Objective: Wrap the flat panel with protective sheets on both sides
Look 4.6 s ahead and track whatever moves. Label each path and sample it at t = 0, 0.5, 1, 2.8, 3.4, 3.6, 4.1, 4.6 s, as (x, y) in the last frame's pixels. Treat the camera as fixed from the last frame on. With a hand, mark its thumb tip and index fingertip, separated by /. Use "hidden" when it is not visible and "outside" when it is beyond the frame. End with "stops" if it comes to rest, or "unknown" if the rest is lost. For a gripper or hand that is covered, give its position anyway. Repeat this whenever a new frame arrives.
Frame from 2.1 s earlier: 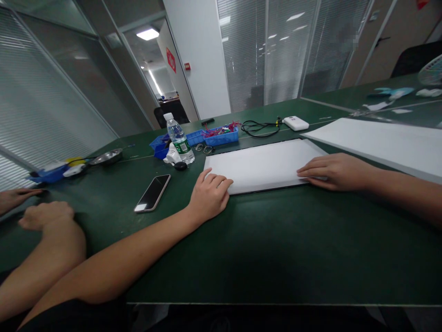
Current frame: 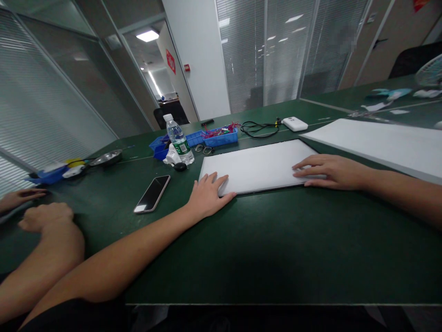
translucent protective sheet: (262, 166) (262, 166) (264, 166) (220, 165) (220, 165) (220, 165) (220, 165) hidden
translucent protective sheet: (383, 144) (383, 144) (383, 144) (377, 136) (308, 161) (295, 163) (287, 164) (281, 165)
right hand: (307, 182)/(293, 178) (308, 182)/(291, 177) (307, 181)/(289, 171) (356, 144)/(363, 147) (304, 173)/(296, 168) (299, 181)/(291, 179) (299, 188)/(281, 185) (305, 186)/(283, 182)

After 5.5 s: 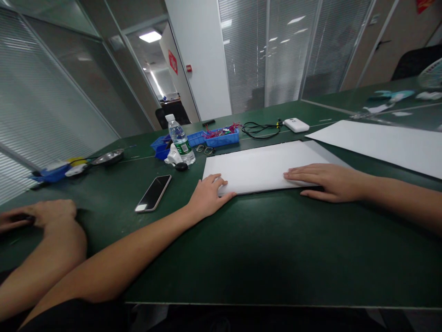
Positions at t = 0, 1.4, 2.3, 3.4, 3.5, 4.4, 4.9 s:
right hand: (304, 191)/(283, 179) (310, 186)/(290, 169) (310, 186)/(292, 167) stops

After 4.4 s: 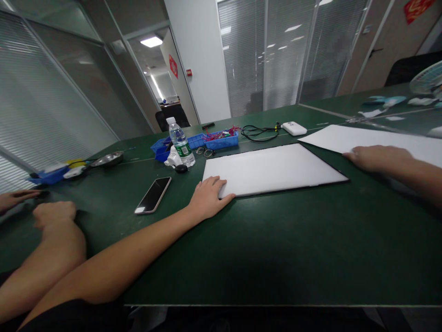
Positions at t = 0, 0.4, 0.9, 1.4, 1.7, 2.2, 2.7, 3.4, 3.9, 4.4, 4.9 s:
opaque white sheet: (380, 142) (380, 139) (324, 148) (290, 171) (291, 169) (287, 170) (282, 170) (278, 170) (271, 170) (266, 169) (265, 168)
left hand: (234, 194)/(226, 182) (233, 194)/(226, 182) (233, 194)/(225, 182) (230, 197)/(227, 179) (235, 197)/(227, 179) (232, 196)/(228, 182) (233, 195)/(227, 186) (231, 194)/(229, 183) (223, 193)/(228, 182) (218, 193)/(226, 182) (226, 192)/(226, 182)

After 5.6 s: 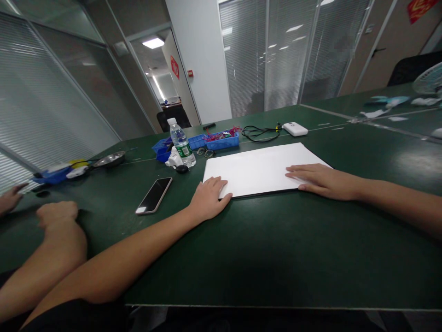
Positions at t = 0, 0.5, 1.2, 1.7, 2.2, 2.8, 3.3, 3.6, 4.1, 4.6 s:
right hand: (301, 189)/(284, 175) (300, 188)/(283, 174) (300, 178)/(294, 165) stops

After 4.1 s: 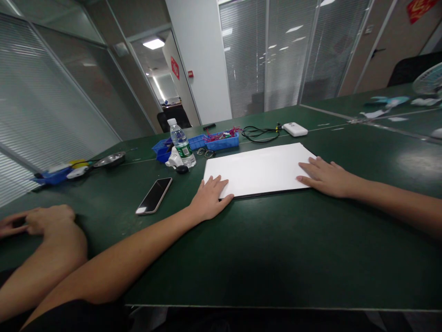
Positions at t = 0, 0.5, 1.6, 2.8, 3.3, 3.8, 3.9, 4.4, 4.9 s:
black-edged flat panel: (266, 171) (266, 171) (266, 171) (266, 171) (266, 171) (267, 168) (268, 167) stops
opaque white sheet: (265, 169) (265, 169) (265, 169) (265, 169) (266, 169) (266, 166) (268, 165) stops
right hand: (299, 177)/(296, 165) (299, 180)/(294, 163) (297, 188)/(285, 172) (296, 189)/(285, 172) (315, 156)/(321, 154) (339, 141)/(326, 147) (344, 141)/(329, 144) (341, 140)/(327, 136) (339, 140)/(326, 136)

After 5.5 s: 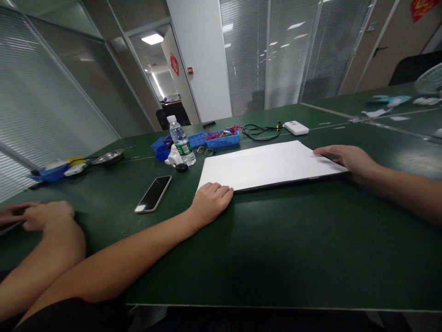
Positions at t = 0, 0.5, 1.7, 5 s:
black-edged flat panel: (264, 167) (263, 167) (282, 154) hidden
opaque white sheet: (264, 165) (263, 165) (281, 149) hidden
left hand: (227, 193)/(231, 193) (229, 192)/(232, 192) (237, 202)/(242, 200) (233, 199)/(238, 198)
right hand: (322, 148)/(313, 153) (310, 163)/(307, 161) (341, 145)/(335, 138) unknown

